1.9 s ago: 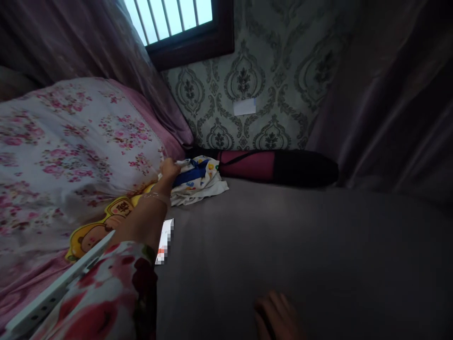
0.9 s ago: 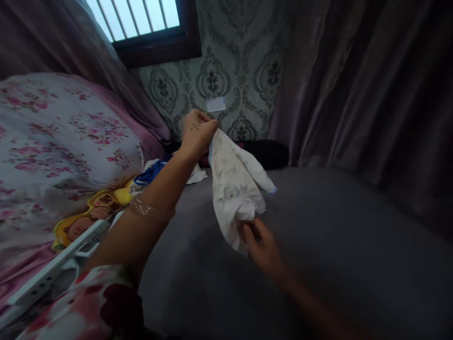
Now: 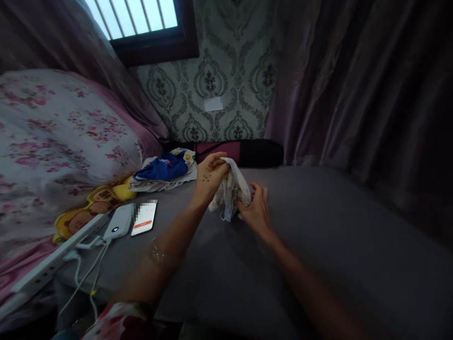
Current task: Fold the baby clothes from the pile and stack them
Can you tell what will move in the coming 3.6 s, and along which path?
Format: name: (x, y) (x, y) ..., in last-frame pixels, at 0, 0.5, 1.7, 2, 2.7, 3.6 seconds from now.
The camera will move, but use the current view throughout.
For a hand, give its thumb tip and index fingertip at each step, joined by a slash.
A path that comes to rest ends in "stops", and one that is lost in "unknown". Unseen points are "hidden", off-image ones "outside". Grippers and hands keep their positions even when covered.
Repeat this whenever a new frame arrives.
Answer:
white baby shirt with blue trim: (231, 189) (229, 201) (242, 239) (243, 243) (238, 204) (239, 184)
left hand: (231, 164)/(228, 155) (209, 186)/(209, 187) (224, 199)/(220, 209) (223, 201)/(219, 204) (213, 181)/(208, 180) (209, 164)/(210, 164)
right hand: (240, 200)/(250, 183) (256, 193)/(253, 189) (263, 197)/(266, 208) (260, 201)/(263, 206) (268, 183)/(265, 183) (276, 167)/(271, 166)

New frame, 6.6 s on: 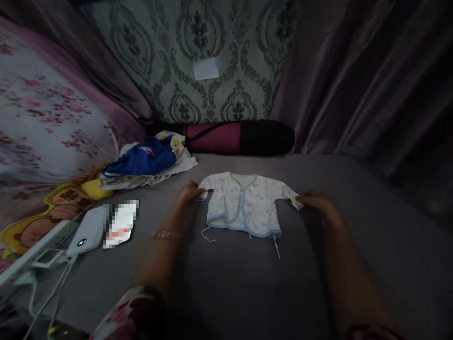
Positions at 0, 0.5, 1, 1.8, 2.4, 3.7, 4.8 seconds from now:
left hand: (203, 190)/(199, 189) (203, 182)/(202, 178) unknown
right hand: (298, 194)/(304, 197) (304, 187)/(308, 180) (293, 186)/(289, 180) (262, 186)/(266, 179) (229, 174)/(233, 176) (207, 185)/(207, 177) (281, 181)/(281, 180)

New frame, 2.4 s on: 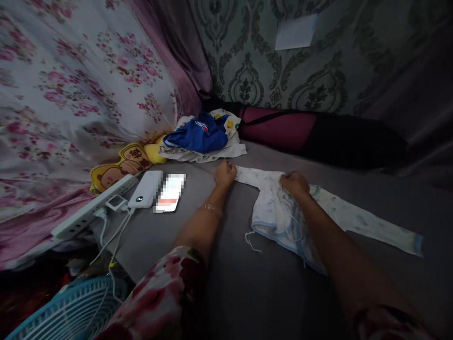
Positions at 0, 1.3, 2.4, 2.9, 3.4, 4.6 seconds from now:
white baby shirt with blue trim: (292, 212) (302, 210) (299, 217) (297, 216) (300, 220) (293, 216)
left hand: (232, 165)/(230, 164) (248, 172)/(249, 166) (248, 177)/(245, 169) (251, 184)/(245, 180) (257, 226)/(255, 210) (288, 238)/(282, 230)
right hand: (283, 176)/(286, 180) (255, 181)/(255, 172) (358, 209)/(354, 206) (384, 225)/(381, 218) (341, 277)/(346, 253) (305, 203)/(298, 202)

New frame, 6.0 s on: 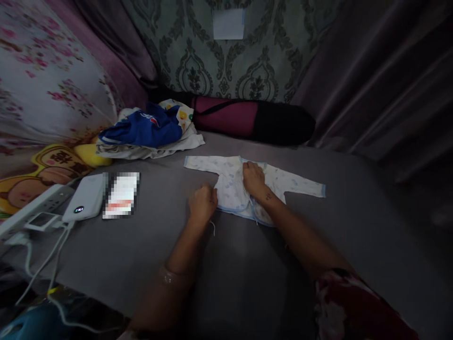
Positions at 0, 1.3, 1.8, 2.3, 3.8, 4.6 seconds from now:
left hand: (217, 190)/(214, 191) (258, 215)/(253, 214) (252, 207)/(256, 198) (246, 204)/(247, 198) (245, 199)/(248, 191) (243, 198)/(244, 191)
right hand: (245, 173)/(243, 167) (261, 179)/(258, 178) (260, 177)/(256, 174) (258, 178)/(254, 171) (245, 169)/(245, 168) (238, 159)/(234, 155)

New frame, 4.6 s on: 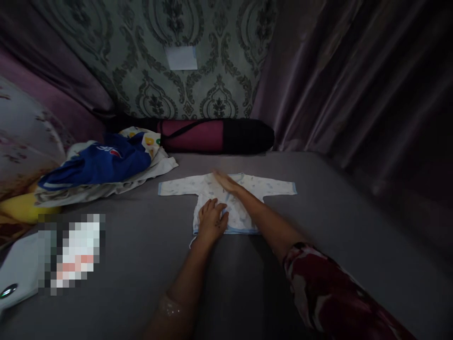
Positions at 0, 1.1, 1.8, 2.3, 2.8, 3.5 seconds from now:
left hand: (226, 213)/(226, 205) (227, 214)/(230, 204) (233, 217)/(230, 203) (198, 216)/(191, 212) unknown
right hand: (214, 175)/(210, 171) (239, 179)/(242, 173) (247, 218)/(250, 202) (250, 229)/(245, 211) (247, 247)/(238, 231) (282, 245)/(282, 249)

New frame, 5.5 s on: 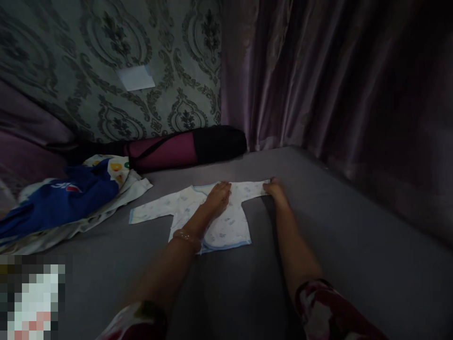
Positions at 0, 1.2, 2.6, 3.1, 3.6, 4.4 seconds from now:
left hand: (229, 192)/(231, 185) (227, 198)/(221, 184) (135, 215)/(123, 223) (132, 211)/(131, 212) (139, 197)/(136, 195) (178, 191)/(181, 184)
right hand: (264, 184)/(265, 182) (229, 174)/(226, 173) (198, 196)/(202, 187) (173, 206)/(177, 194) (170, 205)/(172, 192) (212, 193)/(209, 183)

